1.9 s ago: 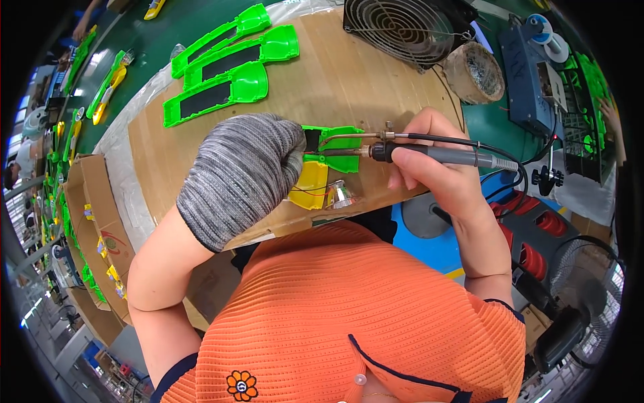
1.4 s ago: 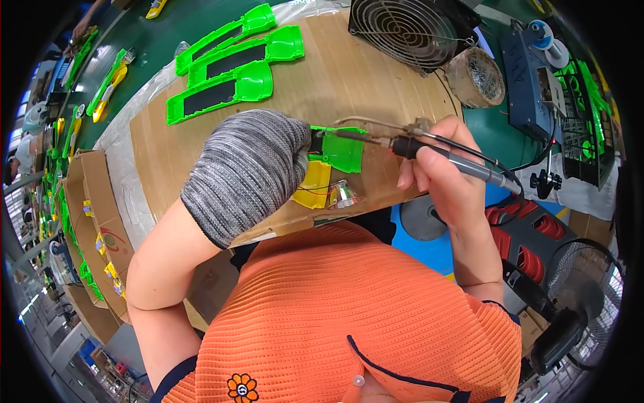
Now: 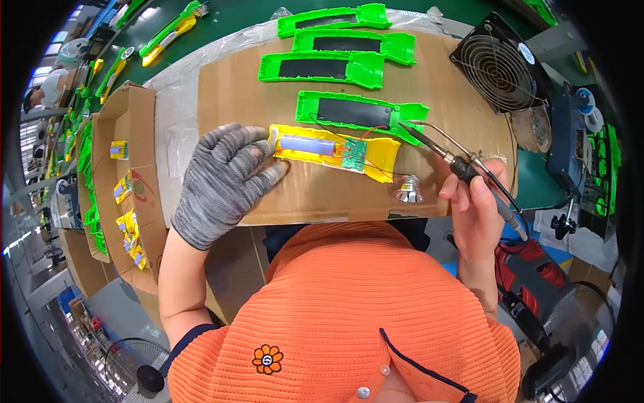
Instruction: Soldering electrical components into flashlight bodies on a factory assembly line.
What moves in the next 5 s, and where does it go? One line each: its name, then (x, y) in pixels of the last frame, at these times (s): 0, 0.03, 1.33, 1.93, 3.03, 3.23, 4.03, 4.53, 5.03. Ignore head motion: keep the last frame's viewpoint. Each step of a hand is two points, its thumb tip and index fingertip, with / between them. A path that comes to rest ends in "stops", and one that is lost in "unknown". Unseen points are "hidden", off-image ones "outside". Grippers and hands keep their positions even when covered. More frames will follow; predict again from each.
soldering iron: (468, 173) (468, 175) (435, 198) (437, 200) (488, 166) (489, 171) (492, 171) (496, 159) (496, 167)
green flashlight shell with solar panel: (360, 114) (360, 114) (360, 114) (360, 114) (345, 153) outside outside stops
yellow flashlight body with circuit board: (335, 151) (336, 151) (352, 154) (351, 155) (342, 178) (284, 16) (225, 9) stops
yellow flashlight body with circuit board: hidden hidden hidden hidden outside outside outside (321, 129) (322, 137)
green flashlight shell with solar panel: (320, 69) (320, 69) (320, 69) (320, 69) (320, 69) (320, 69) (320, 69) (320, 69) (320, 97)
left hand: (268, 173)/(287, 166) (271, 172)/(289, 167) (333, 167)/(338, 153) (329, 167)/(333, 154) (297, 177)/(316, 146) (247, 43)/(252, 10) outside (292, 142)/(309, 107) (325, 59)/(334, 30)
right hand: (474, 179)/(476, 169) (474, 181)/(475, 171) (430, 199)/(441, 194) (435, 200)/(447, 194) (491, 167)/(496, 168) (493, 171)/(497, 173) (502, 174)/(499, 180) (504, 164)/(504, 164) (505, 171)/(505, 172)

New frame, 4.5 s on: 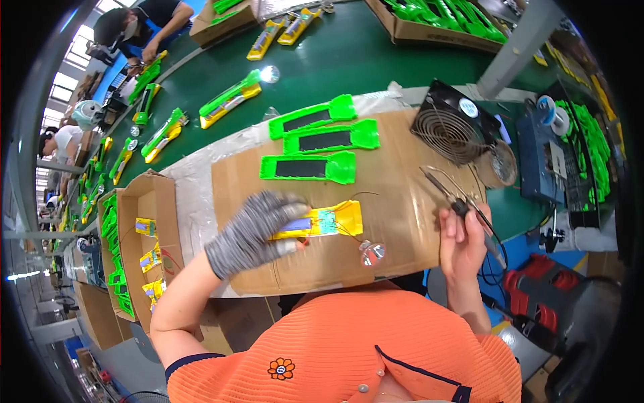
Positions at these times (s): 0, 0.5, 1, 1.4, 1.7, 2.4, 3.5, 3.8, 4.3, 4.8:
soldering iron: (464, 212) (464, 220) (448, 230) (455, 224) (460, 224) (411, 248) (391, 248) (386, 250) (385, 250) (438, 221)
yellow flashlight body with circuit board: (314, 223) (315, 228) (315, 228) (315, 228) (316, 227) (307, 241) (315, 242) stops
green flashlight shell with solar panel: (307, 168) (314, 187) (307, 209) (317, 191) stops
left hand: (294, 231)/(304, 202) (314, 156)/(318, 127) (299, 247)/(311, 205) (291, 189)/(303, 179) (294, 241)/(308, 211) (289, 248)/(301, 239) (303, 247)/(308, 238) stops
right hand: (472, 214)/(472, 213) (472, 221)/(473, 221) (458, 232)/(460, 223) (464, 225)/(464, 218) (469, 225)/(467, 217) (419, 248)/(423, 236) (391, 249)/(398, 241) (386, 251)/(393, 244) (384, 252)/(391, 244) (446, 222)/(446, 216)

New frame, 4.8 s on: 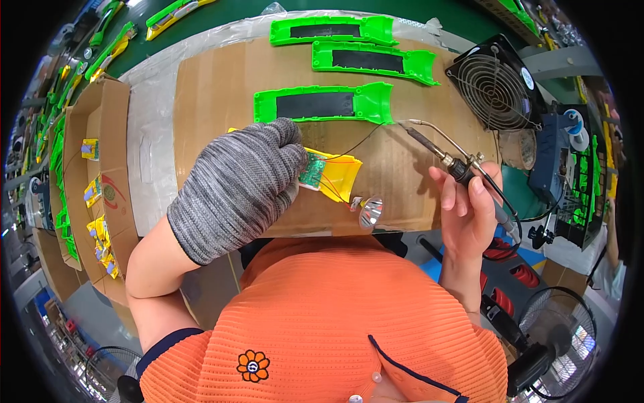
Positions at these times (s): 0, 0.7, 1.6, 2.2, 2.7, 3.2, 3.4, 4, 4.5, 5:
soldering iron: (465, 176) (475, 176) (464, 166) (427, 133) (432, 164) (419, 163) (417, 162) (428, 162) (458, 174) (480, 181)
yellow flashlight body with circuit board: (307, 168) (293, 180) stops
green flashlight shell with solar panel: (322, 105) (322, 105) (322, 105) (334, 109) (369, 146) (367, 146) (367, 145) (370, 145) (376, 148) (390, 148)
left hand: (290, 176)/(295, 162) (358, 144)/(376, 130) (358, 211)/(383, 201) (267, 119)/(277, 111) (313, 125)/(322, 122) (314, 128)/(323, 122) (312, 127)/(322, 122) (312, 127)/(322, 122) (310, 129)/(317, 122) (357, 166)/(393, 153)
right hand: (476, 181)/(474, 174) (488, 181)/(485, 176) (476, 169)/(474, 166) (429, 139)/(436, 130) (432, 164)/(440, 159) (419, 162)/(428, 159) (417, 161)/(426, 158) (430, 161)/(437, 158) (464, 175)/(467, 168) (491, 185)/(489, 178)

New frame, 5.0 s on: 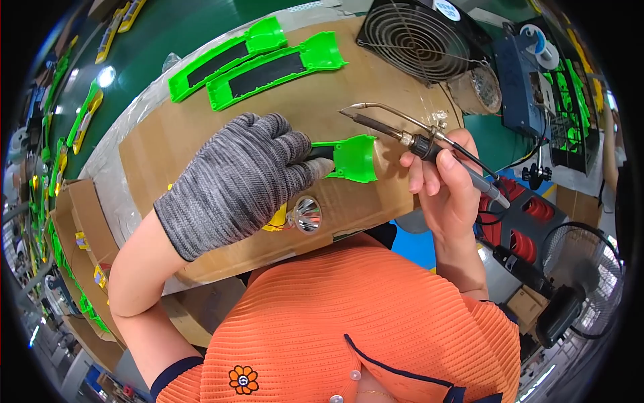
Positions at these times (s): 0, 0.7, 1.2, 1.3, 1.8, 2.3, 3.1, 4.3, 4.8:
soldering iron: (431, 153) (428, 153) (429, 158) (429, 163) (395, 178) (415, 174) (416, 167) (404, 166) (423, 158)
yellow flashlight body with circuit board: (272, 217) (267, 212) (263, 207) (258, 206) (294, 211) (326, 210) stops
green flashlight shell with solar panel: (318, 155) (320, 155) (312, 161) (312, 161) (292, 161) (317, 160) stops
left hand: (289, 188)/(320, 160) (287, 197)/(323, 163) (270, 185)/(290, 156) (254, 191)/(266, 162) (287, 193)/(294, 178) (295, 176)/(296, 166) (303, 178)/(303, 166) (305, 166)/(297, 160) (303, 168)/(296, 163)
right hand: (445, 154)/(442, 145) (439, 155)/(438, 148) (440, 160)/(439, 150) (440, 164)/(441, 152) (409, 175)/(406, 166) (420, 173)/(425, 163) (417, 170)/(425, 164) (402, 167)/(410, 162) (428, 157)/(432, 151)

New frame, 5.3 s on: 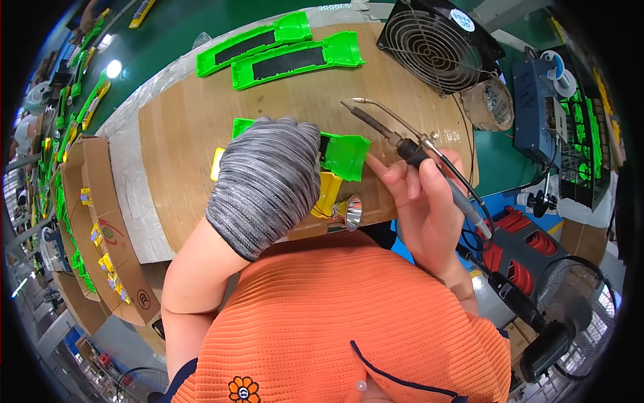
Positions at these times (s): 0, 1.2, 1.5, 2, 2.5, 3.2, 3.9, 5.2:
soldering iron: (418, 159) (386, 197) (381, 204) (368, 208) (365, 208) (428, 137) (433, 143) (446, 153)
yellow flashlight body with circuit board: (324, 193) (262, 172) (271, 170) (276, 170) (276, 170) (266, 168) (183, 85) (115, 84)
green flashlight shell with solar panel: (323, 148) (269, 123) (269, 123) (269, 123) (269, 123) (274, 121) (185, 66) (110, 75)
left hand: (308, 154)/(301, 149) (237, 194)/(242, 183) (253, 186)/(263, 171) (250, 185)/(262, 169) (253, 184)/(263, 168) (248, 140)/(250, 121) (165, 110)/(175, 65) (98, 38)/(89, 45)
right hand: (426, 163)/(427, 157) (394, 200)/(399, 186) (383, 205)/(395, 195) (365, 210)/(377, 200) (362, 209)/(377, 201) (436, 138)/(436, 140) (442, 144)/(445, 146) (458, 156)/(458, 158)

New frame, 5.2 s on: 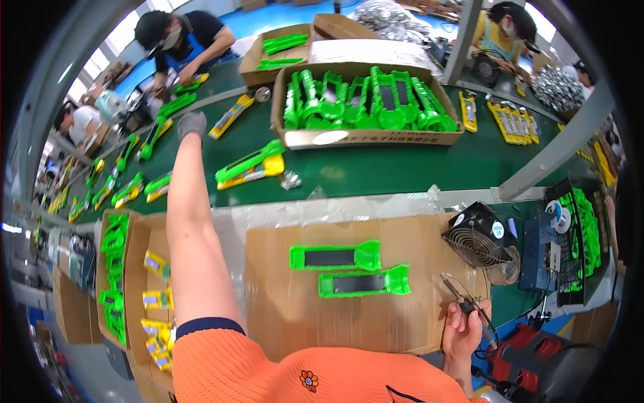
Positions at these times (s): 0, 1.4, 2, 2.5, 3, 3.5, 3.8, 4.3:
soldering iron: (469, 308) (422, 351) (403, 347) (399, 347) (423, 341) (457, 315) (452, 302) (423, 296)
yellow flashlight body with circuit board: (230, 116) (340, 328) (341, 329) (343, 331) (343, 332) (348, 334) (312, 324) (312, 324)
left hand: (196, 111)/(185, 110) (332, 339)/(338, 331) (330, 334)/(335, 328) (330, 334)/(335, 328) (329, 335)/(336, 329) (336, 334)/(344, 327) (380, 328)/(386, 318) (328, 299)/(331, 293)
right hand: (476, 310)/(476, 310) (428, 355)/(434, 344) (403, 347)/(411, 340) (399, 347)/(407, 341) (427, 342)/(433, 335) (468, 316)/(467, 313) (462, 303)/(460, 299) (423, 298)/(429, 291)

